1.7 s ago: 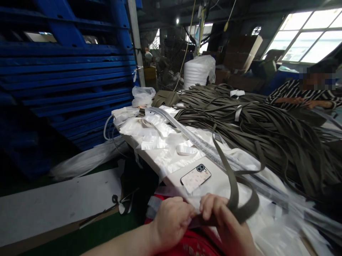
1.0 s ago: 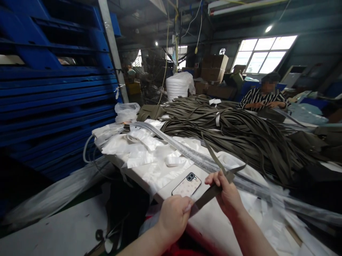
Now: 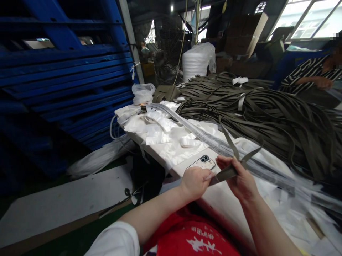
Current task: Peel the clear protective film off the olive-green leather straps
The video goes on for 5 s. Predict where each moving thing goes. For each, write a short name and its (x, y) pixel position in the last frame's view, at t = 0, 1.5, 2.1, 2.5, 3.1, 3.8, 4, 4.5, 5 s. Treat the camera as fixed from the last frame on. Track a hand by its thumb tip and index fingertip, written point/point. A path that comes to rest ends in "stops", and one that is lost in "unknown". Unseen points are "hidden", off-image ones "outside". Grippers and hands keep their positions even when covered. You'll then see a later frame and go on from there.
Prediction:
olive-green leather strap: (224, 175) (231, 173) (236, 173) (234, 186) (214, 190) (280, 127) (303, 107) (330, 91) outside
clear plastic film sleeve: (208, 176) (207, 179) (218, 175) (217, 190) (195, 198) (248, 140) (258, 128) (281, 112) (300, 108)
left hand: (212, 176)/(210, 180) (210, 178)/(205, 183) (221, 173)/(216, 177) (219, 188)/(213, 194) (195, 194)/(191, 203) (259, 128)/(249, 137) (273, 112)/(258, 125) (301, 95)/(281, 108) (311, 90)/(289, 104)
right hand: (232, 158)/(222, 160) (249, 151)/(245, 163) (235, 161)/(223, 161) (238, 170)/(226, 171) (214, 178)/(202, 184) (308, 90)/(286, 106) outside/(328, 85) outside/(304, 72) unknown

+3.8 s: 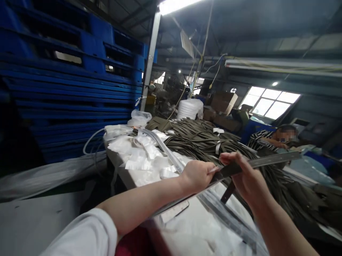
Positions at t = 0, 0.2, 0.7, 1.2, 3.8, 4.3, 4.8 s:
olive-green leather strap: (229, 171) (238, 160) (246, 155) (259, 149) (156, 110) (176, 155) (172, 173)
clear plastic film sleeve: (213, 178) (218, 169) (229, 161) (237, 161) (156, 110) (176, 155) (160, 191)
left hand: (218, 170)/(214, 176) (225, 160)/(219, 168) (235, 154)/(230, 159) (239, 152)/(233, 157) (150, 114)/(152, 112) (168, 148)/(165, 149) (178, 177)/(173, 190)
right hand: (237, 152)/(231, 158) (251, 138)/(246, 152) (256, 136)/(236, 142) (291, 127)/(267, 131) unknown

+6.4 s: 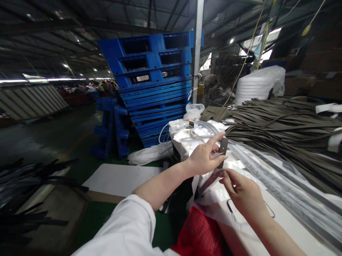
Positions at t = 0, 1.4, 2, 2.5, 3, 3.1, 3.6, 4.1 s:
olive-green leather strap: (222, 151) (214, 167) (211, 145) (242, 152) (267, 158) (274, 164) (283, 177) (283, 177)
clear plastic film sleeve: (211, 178) (212, 169) (204, 136) (239, 148) (267, 158) (274, 164) (283, 177) (283, 177)
clear plastic film sleeve: hidden hidden hidden (216, 208) (216, 208) (216, 208) (236, 192) (235, 202)
left hand: (225, 158)/(226, 138) (223, 147)/(228, 146) (185, 100)/(181, 99) unknown
right hand: (224, 176)/(222, 179) (226, 151)/(220, 157) (219, 166)/(217, 165) unknown

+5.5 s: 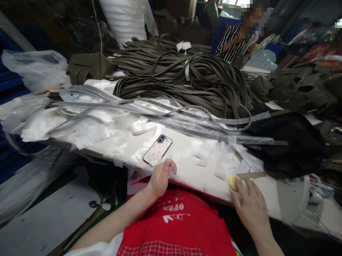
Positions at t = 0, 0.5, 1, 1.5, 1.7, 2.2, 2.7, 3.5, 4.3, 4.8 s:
clear plastic film sleeve: (172, 169) (171, 173) (170, 171) (164, 170) (160, 178) (145, 172) (157, 171) (178, 171) (135, 191) (116, 209)
yellow tape roll: (234, 183) (218, 179) (205, 165) stops
left hand: (169, 160)/(175, 174) (171, 170)/(171, 178) (155, 169)/(166, 167) (155, 189)/(156, 186) (150, 199)/(153, 195) (128, 171)/(132, 174) (136, 167)/(139, 170) (170, 170)/(170, 169) (103, 211)/(98, 223) unknown
right hand: (234, 190)/(238, 180) (219, 187)/(218, 176) (172, 184)/(171, 177) (160, 179)/(166, 180) (150, 188)/(162, 188) (152, 190)/(164, 194) (161, 178)/(165, 177) (172, 183)/(170, 182) (185, 150)/(180, 153) (183, 165)/(185, 164)

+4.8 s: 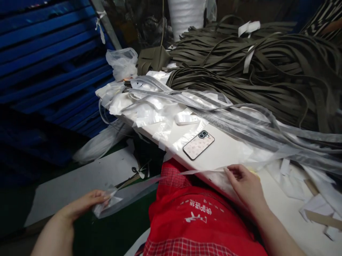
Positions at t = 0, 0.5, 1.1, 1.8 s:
clear plastic film sleeve: (155, 181) (162, 194) (189, 184) (196, 179)
right hand: (227, 168)/(228, 168) (214, 172)/(217, 177) (223, 188)/(227, 192) (203, 176)/(209, 179)

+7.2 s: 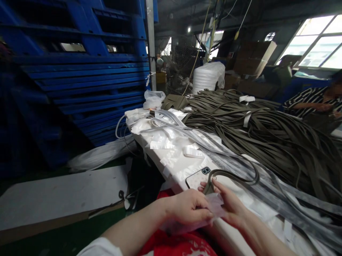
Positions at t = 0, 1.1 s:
clear plastic film sleeve: (213, 206) (198, 203)
olive-green leather strap: (230, 174) (231, 189)
left hand: (216, 218)/(211, 230) (200, 215)/(198, 227)
right hand: (214, 175)/(209, 184) (207, 201)/(204, 199)

